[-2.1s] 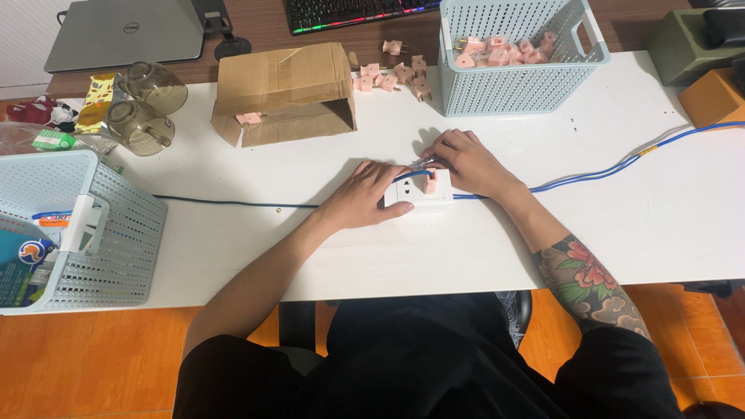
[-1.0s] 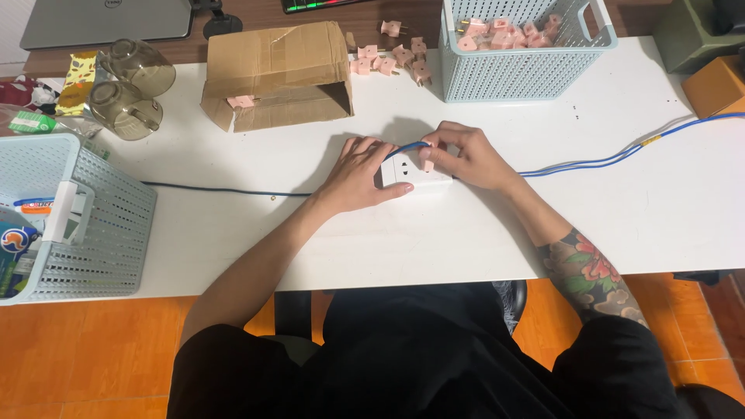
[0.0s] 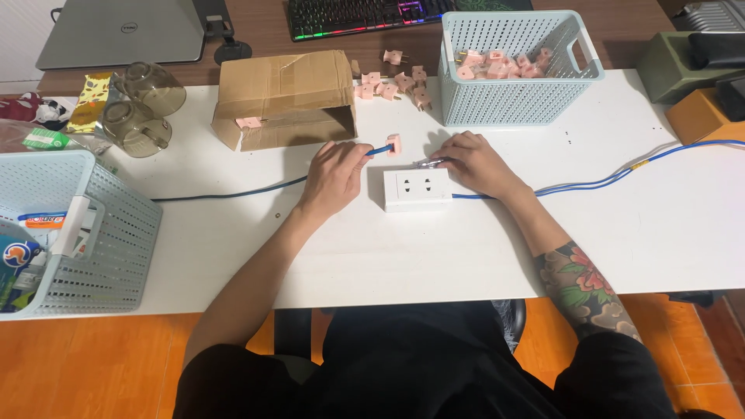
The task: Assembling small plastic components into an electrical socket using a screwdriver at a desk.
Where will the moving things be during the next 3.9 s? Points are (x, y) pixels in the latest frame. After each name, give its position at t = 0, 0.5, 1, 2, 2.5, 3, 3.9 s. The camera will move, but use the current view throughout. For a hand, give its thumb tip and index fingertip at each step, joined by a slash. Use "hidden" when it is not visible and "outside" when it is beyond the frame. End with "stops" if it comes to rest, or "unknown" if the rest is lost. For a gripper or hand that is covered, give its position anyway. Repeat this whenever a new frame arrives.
pink plug with dark blue cord: (395, 144) (384, 142) (387, 146) (406, 162) (413, 166) (408, 171) (401, 178)
white socket box with blue wire: (418, 189) (418, 189) (427, 144) stops
clear-handled tester screwdriver: (430, 163) (428, 164) (446, 166) (449, 154) (446, 153) (418, 158) (414, 165)
left hand: (368, 158)/(374, 154) (360, 151)/(363, 148) (362, 152)/(365, 151) (377, 166)/(386, 165) (383, 169)/(383, 170) (386, 177)/(379, 179) (400, 188)/(401, 161)
right hand: (437, 164)/(436, 156) (433, 216)/(436, 162) (454, 168)/(448, 148) (419, 162)/(403, 156) (415, 164)/(407, 165) (411, 174)/(417, 166) (408, 178)/(407, 169)

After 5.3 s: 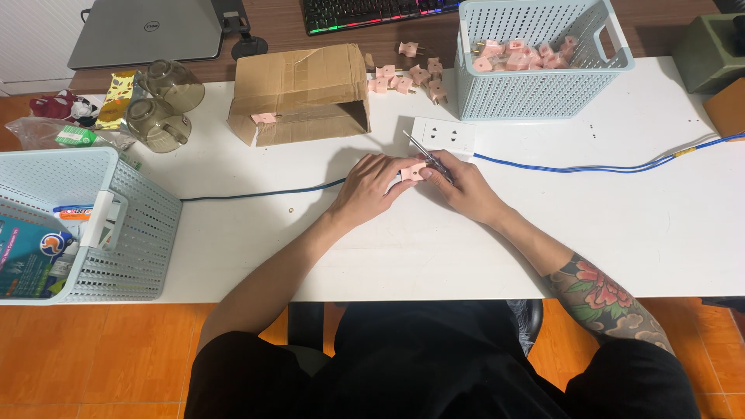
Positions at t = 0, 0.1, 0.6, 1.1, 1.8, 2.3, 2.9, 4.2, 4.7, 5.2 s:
pink plug with dark blue cord: (413, 172) (413, 172) (413, 169) (414, 169) (412, 172) (413, 176) (415, 182) stops
clear-handled tester screwdriver: (428, 156) (429, 156) (428, 160) (428, 161) (431, 162) (430, 141) (445, 145) (431, 162) stops
left hand: (414, 182)/(417, 160) (415, 183)/(417, 159) (412, 179)/(416, 157) (411, 178)/(417, 157) (413, 181)/(418, 162) (412, 184)/(416, 166) (415, 188)/(417, 180) (419, 197)/(411, 182) stops
right hand: (424, 171)/(419, 161) (424, 172)/(420, 161) (424, 171)/(419, 160) (422, 171)/(416, 157) (422, 168)/(416, 158) (439, 151)/(438, 136) (451, 140)/(446, 118) (427, 168)/(428, 147) (426, 169)/(425, 142) (433, 161)/(426, 136)

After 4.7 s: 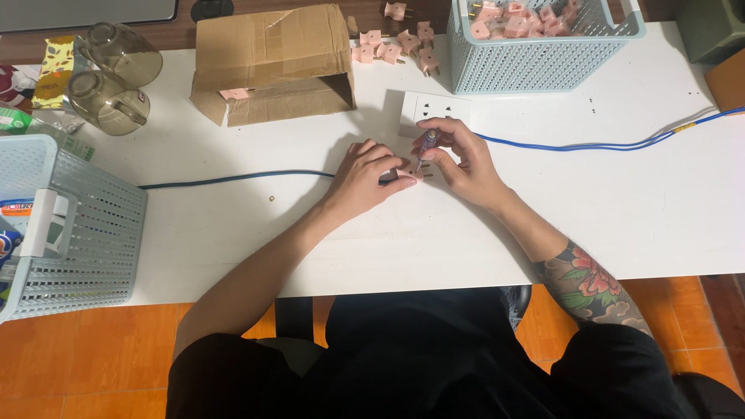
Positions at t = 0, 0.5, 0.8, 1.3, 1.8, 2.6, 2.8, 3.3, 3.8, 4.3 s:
pink plug with dark blue cord: (409, 171) (410, 172) (409, 174) (413, 173) (412, 172) (412, 174) (413, 178) (413, 181) (415, 185) (428, 184)
clear-handled tester screwdriver: (426, 148) (429, 146) (428, 147) (430, 145) (427, 151) (426, 153) (427, 153) (434, 152) (437, 157) (447, 158)
left hand: (413, 185)/(401, 168) (413, 186)/(404, 168) (414, 186)/(404, 168) (418, 187)/(405, 169) (417, 187)/(407, 169) (420, 189)/(405, 174) (417, 190)/(405, 173) (418, 192)/(410, 173) (421, 196)/(412, 177) (431, 195)/(421, 177)
right hand: (422, 155)/(421, 125) (430, 147)/(423, 119) (422, 154)/(421, 121) (429, 150)/(425, 120) (423, 157)/(420, 130) (423, 156)/(415, 131) (424, 154)/(418, 127) (432, 154)/(435, 124) (430, 165)/(435, 132) (440, 162)/(444, 134)

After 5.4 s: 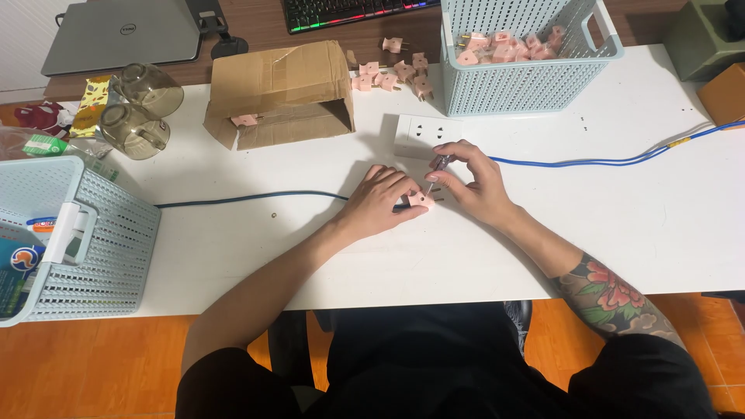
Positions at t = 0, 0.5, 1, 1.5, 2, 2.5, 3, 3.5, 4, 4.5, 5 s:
left hand: (424, 210)/(415, 192) (424, 211)/(416, 192) (424, 210)/(415, 192) (426, 209)/(411, 196) (426, 210)/(410, 197) (426, 210)/(411, 196) (424, 210)/(412, 195) (398, 223)/(404, 226) (400, 272)/(411, 267) (410, 217)/(413, 212) (412, 189)/(409, 178)
right hand: (431, 175)/(437, 149) (434, 173)/(439, 149) (427, 180)/(433, 157) (416, 180)/(419, 153) (428, 171)/(420, 154) (432, 173)/(419, 154) stops

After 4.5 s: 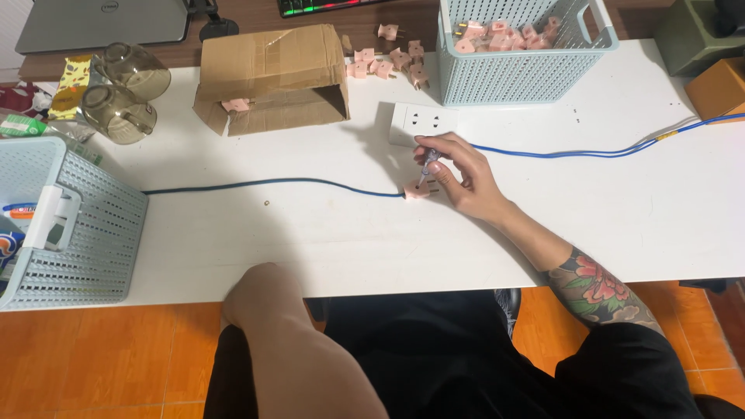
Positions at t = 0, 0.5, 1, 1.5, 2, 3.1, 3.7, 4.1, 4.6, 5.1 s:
left hand: (411, 201)/(414, 196) (411, 175)/(408, 164) (421, 204)/(413, 185) (417, 201)/(408, 189) stops

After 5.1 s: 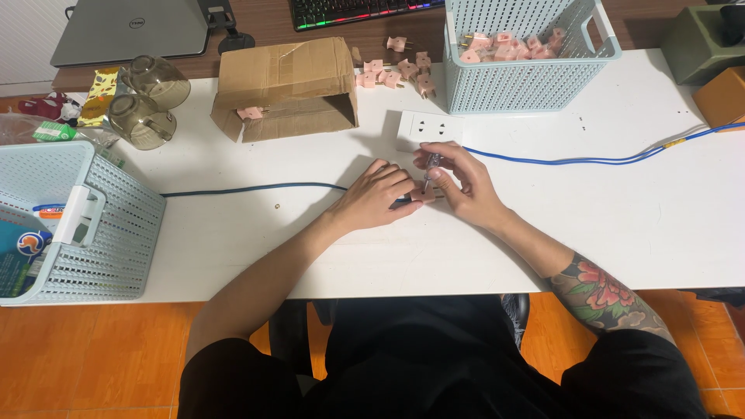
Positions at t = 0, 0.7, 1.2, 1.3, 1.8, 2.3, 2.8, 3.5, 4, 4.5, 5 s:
pink plug with dark blue cord: (423, 194) (422, 194) (423, 194) (423, 193) (423, 194) (423, 193) (423, 191) (415, 178) (390, 153) (387, 151) (407, 176)
clear-handled tester screwdriver: (432, 170) (478, 140) (470, 136) (470, 135) (467, 133) (464, 139) (458, 172) (468, 165) (457, 193) (440, 190) (450, 182)
left hand: (419, 205)/(413, 193) (419, 205)/(424, 187) (419, 204)/(424, 188) (418, 204)/(424, 188) (419, 205)/(424, 188) (419, 205)/(424, 188) (418, 203)/(424, 184) (403, 170)/(409, 157) (376, 145)/(380, 137) (374, 143)/(378, 134) (396, 166)/(400, 157)
right hand: (428, 173)/(421, 146) (460, 170)/(467, 125) (457, 146)/(456, 123) (457, 143)/(455, 121) (456, 140)/(455, 119) (451, 144)/(449, 124) (435, 172)/(433, 166) (440, 162)/(441, 161) (431, 203)/(421, 200) (418, 189)/(406, 185) (414, 186)/(414, 160)

